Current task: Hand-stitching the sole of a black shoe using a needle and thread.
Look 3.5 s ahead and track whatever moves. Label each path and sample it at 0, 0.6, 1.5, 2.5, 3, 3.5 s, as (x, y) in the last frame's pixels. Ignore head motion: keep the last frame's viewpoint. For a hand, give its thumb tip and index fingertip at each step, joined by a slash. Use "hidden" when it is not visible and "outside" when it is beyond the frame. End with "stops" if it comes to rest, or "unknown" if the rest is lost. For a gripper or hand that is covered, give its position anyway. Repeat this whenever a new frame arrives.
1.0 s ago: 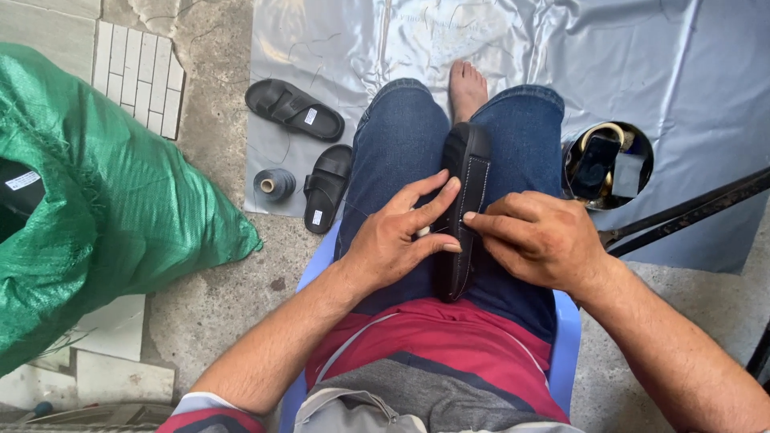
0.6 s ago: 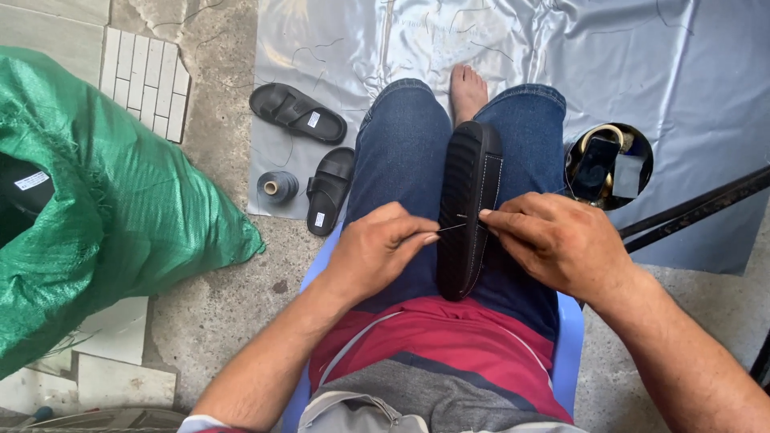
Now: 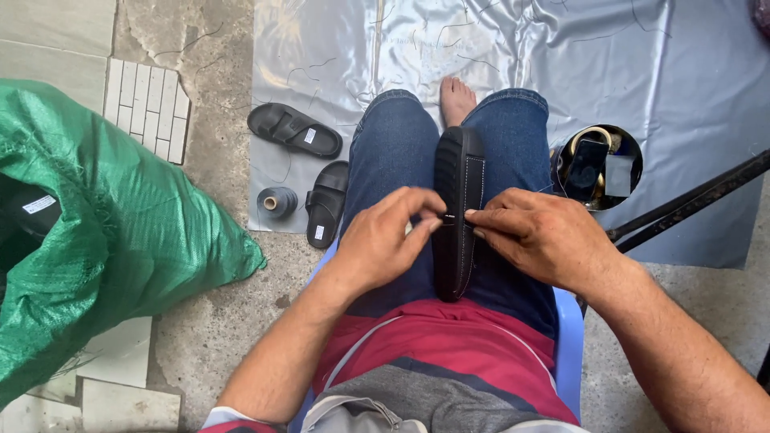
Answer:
stitching needle awl: (455, 216) (477, 224) (510, 236) (500, 217) (501, 232) (504, 243)
thin grey thread: (466, 218) (491, 210) (471, 227) (534, 185) (531, 191) (446, 229)
left hand: (434, 226)/(441, 205) (433, 227)/(470, 196) (454, 246)/(459, 238) (433, 296)/(454, 254) (429, 237)/(442, 212) (372, 223)/(351, 185)
right hand: (477, 229)/(470, 220) (559, 234)/(519, 194) (482, 243)/(482, 241) (472, 210)/(470, 202) (476, 225)/(473, 219) (475, 246)/(482, 233)

